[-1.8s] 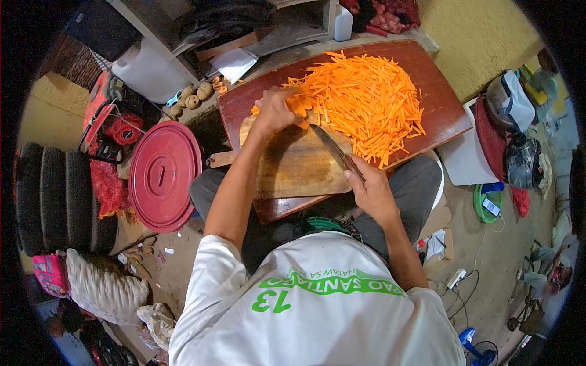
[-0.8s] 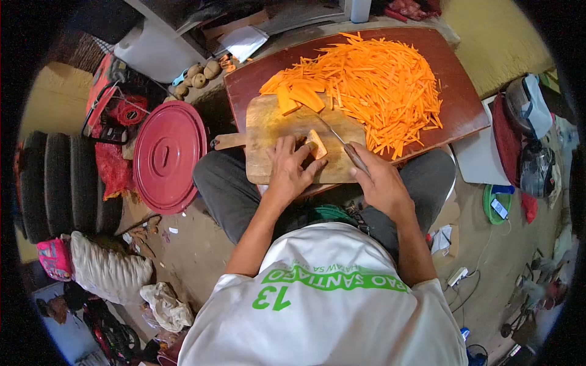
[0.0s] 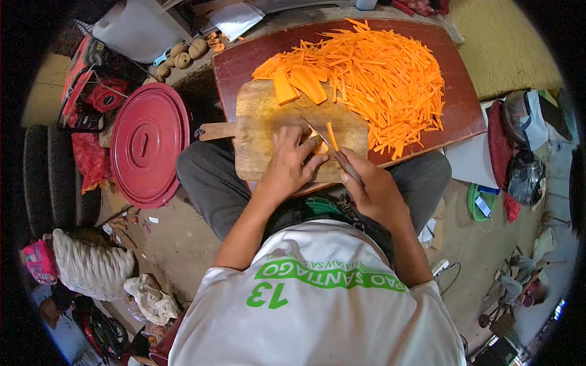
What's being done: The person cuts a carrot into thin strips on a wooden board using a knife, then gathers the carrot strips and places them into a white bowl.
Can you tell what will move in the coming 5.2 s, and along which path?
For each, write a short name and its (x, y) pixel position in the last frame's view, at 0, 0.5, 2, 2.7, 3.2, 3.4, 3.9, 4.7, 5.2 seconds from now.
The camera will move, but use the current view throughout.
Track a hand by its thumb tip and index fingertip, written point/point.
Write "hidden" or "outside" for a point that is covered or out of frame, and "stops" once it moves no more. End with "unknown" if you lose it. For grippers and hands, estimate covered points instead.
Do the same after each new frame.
knife with dark patterned blade and wooden handle: (331, 149) (340, 163) (323, 159) (322, 158) (319, 156) (306, 141) (309, 145) (373, 122) (420, 93)
short carrot slab: (320, 145) (319, 147) (314, 151) (313, 153) (312, 154) hidden hidden hidden hidden
few thin carrot strips: (332, 136) (332, 136) (332, 136) (332, 136) (332, 136) (332, 136) (332, 136) (374, 138) hidden
left hand: (324, 158)/(317, 140) (311, 162)/(319, 145) (306, 169)/(313, 149) (307, 172)/(309, 150) (307, 169)/(308, 152) (308, 168)/(308, 152) (306, 167)/(307, 155) (302, 145)/(297, 142) (319, 151)/(312, 148)
right hand: (346, 176)/(345, 149) (350, 198)/(352, 167) (334, 189)/(335, 161) (334, 186)/(335, 163) (333, 185)/(331, 159) (326, 172)/(321, 147) (332, 172)/(327, 150) (389, 148)/(390, 129) (438, 109)/(435, 94)

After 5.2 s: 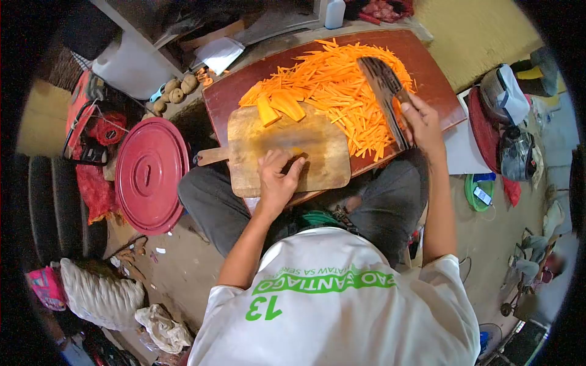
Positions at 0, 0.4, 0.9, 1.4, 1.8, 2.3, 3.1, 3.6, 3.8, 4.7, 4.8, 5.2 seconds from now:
knife with dark patterned blade and wooden handle: (385, 93) (378, 106) (366, 127) (347, 154) (350, 157) (328, 177) (304, 150) (302, 149) (322, 175) (316, 174) (301, 160) (305, 166)
wide carrot slab: (288, 105) (288, 105) (288, 105) (290, 106) (295, 108) (307, 162) (306, 162) (307, 165) (308, 167) (307, 168) (302, 164) (303, 164)
left hand: (303, 162)/(296, 160) (325, 119)/(317, 102) (358, 103)/(368, 79) (295, 118)/(285, 95) (303, 122)/(291, 99) (315, 178)/(303, 158) (309, 173)/(308, 159) (305, 178)/(309, 163) (303, 180)/(308, 163) stops
right hand: (404, 103)/(400, 91) (389, 127)/(391, 102) (377, 156)/(368, 132) (363, 185)/(364, 163) (362, 189)/(363, 167) (339, 203)/(340, 178) (320, 179)/(319, 160) (320, 177)/(319, 158) (329, 193)/(327, 173) (322, 196)/(322, 177) (315, 188)/(316, 170) (320, 188)/(317, 171)

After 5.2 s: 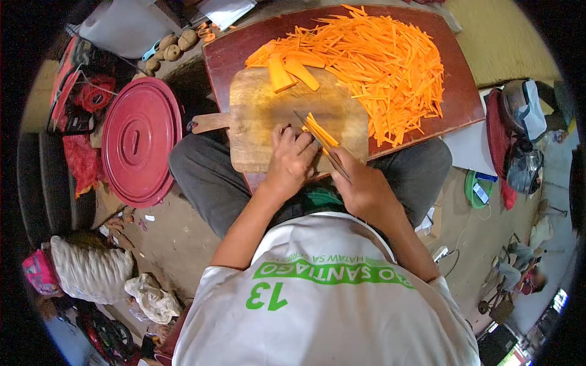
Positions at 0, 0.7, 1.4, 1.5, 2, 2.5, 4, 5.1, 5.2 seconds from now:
knife with dark patterned blade and wooden handle: (322, 145) (331, 151) (315, 132) (323, 141) (325, 148) (321, 145) (358, 137) (432, 116) (455, 105)
bunch of thin carrot strips: (322, 130) (322, 130) (322, 130) (322, 130) (322, 130) (322, 130) (323, 139) (422, 75) (447, 63)
left hand: (312, 161)/(320, 143) (314, 158)/(318, 141) (311, 160)/(315, 142) (310, 160)/(315, 141) (308, 158)/(312, 142) (306, 155)/(312, 142) (313, 149)/(311, 138) (399, 92)/(426, 83) (426, 75)/(448, 72)
right hand: (337, 174)/(336, 153) (341, 180)/(342, 159) (329, 165)/(328, 143) (337, 171)/(336, 149) (339, 174)/(338, 153) (336, 172)/(334, 153) (379, 149)/(367, 145) (451, 121)/(436, 120) (472, 109)/(458, 106)

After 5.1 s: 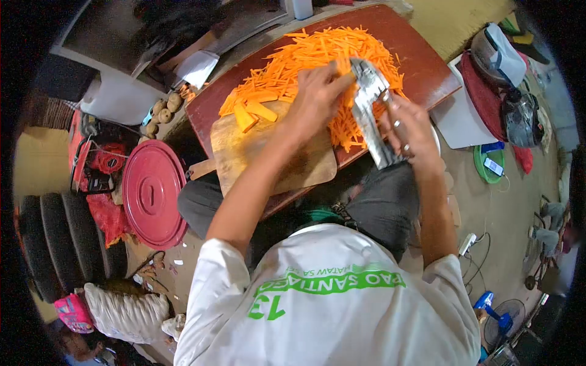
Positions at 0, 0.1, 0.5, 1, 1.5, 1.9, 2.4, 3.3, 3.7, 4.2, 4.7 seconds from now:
knife with dark patterned blade and wooden handle: (372, 104) (393, 83) (407, 58) (347, 121) (311, 159) (315, 157) (304, 167) (298, 164) (308, 154) (301, 167) (297, 163)
narrow carrot slab: (262, 111) (262, 111) (262, 111) (262, 111) (262, 111) (271, 130) (285, 156) (285, 159) (287, 152) (291, 161) (289, 159)
bunch of thin carrot strips: (346, 71) (369, 48) hidden hidden hidden hidden hidden hidden hidden hidden hidden
left hand: (335, 96)/(354, 76) (358, 69)/(376, 56) (374, 52)/(380, 46) (278, 109)/(270, 93) (268, 122)/(254, 100) (278, 145)/(268, 121) (292, 173)/(281, 156) (276, 164)/(273, 150) (284, 157)/(275, 147) (284, 174)/(283, 154) (285, 172)/(283, 157)
right hand: (391, 101)/(379, 106) (410, 79)/(398, 83) (414, 59)/(406, 56) (368, 137)/(363, 123) (323, 171)/(318, 161) (328, 170)/(322, 160) (314, 188)/(312, 167) (313, 186)/(309, 171) (322, 178)/(321, 161) (315, 192)/(311, 172) (310, 187)/(308, 169)

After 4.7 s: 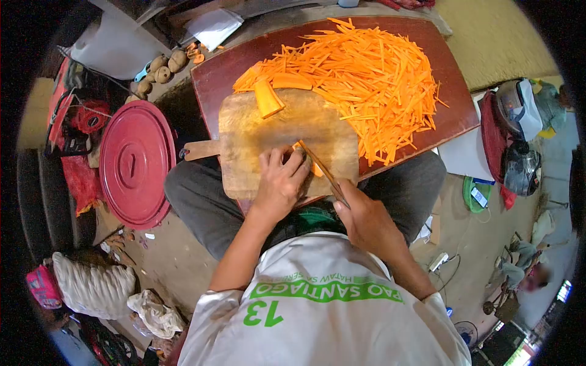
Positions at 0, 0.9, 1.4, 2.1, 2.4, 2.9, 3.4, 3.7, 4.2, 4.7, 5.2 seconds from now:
knife with dark patterned blade and wooden handle: (326, 173) (323, 173) (324, 178) (305, 161) (302, 163) (300, 159) (301, 160) (311, 178) (297, 157) (333, 175) (327, 202)
left hand: (306, 177)/(309, 159) (303, 178)/(305, 160) (303, 179)/(304, 161) (302, 176)/(303, 162) (300, 178)/(302, 161) (297, 177)/(300, 161) (295, 175)/(298, 163) (293, 177)/(297, 164) (296, 173)/(297, 164) (295, 163)/(293, 153) (285, 153)/(287, 142)
right hand: (337, 204)/(337, 182) (331, 202)/(333, 180) (334, 199)/(336, 184) (323, 191)/(323, 174) (319, 190)/(320, 175) (319, 186)/(320, 172) (321, 186)/(319, 172) (325, 199)/(326, 187) (315, 181)/(311, 166) (348, 207)/(345, 189) (343, 227)/(338, 206)

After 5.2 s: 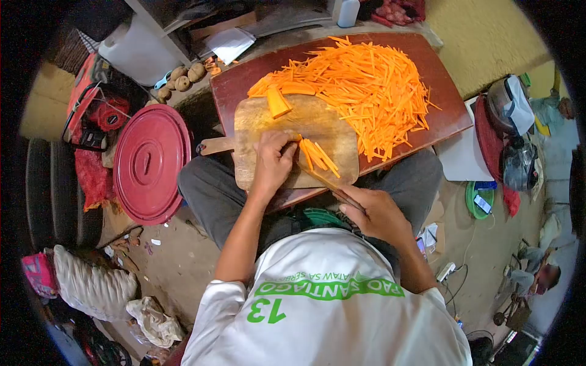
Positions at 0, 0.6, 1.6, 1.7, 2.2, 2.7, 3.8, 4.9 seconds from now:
knife with dark patterned blade and wooden handle: (330, 186) (360, 155) (363, 155) (363, 155) (349, 168) (352, 174) (451, 111) (380, 184)
bunch of thin carrot strips: (318, 156) (318, 154) (319, 154) (320, 155) (320, 156) (329, 153) hidden hidden
left hand: (292, 148)/(294, 138) (293, 153)/(295, 135) (300, 164)/(299, 144) (305, 169)/(304, 150) (310, 166)/(310, 153) (316, 166)/(325, 149) (419, 90)/(427, 86) (289, 124)/(282, 94)
right hand: (346, 209)/(340, 189) (377, 169)/(368, 165) (383, 156)/(372, 158) (383, 154)/(372, 160) (372, 165)/(363, 174) (371, 172)/(356, 178) (462, 115)/(453, 121) (402, 199)/(393, 190)

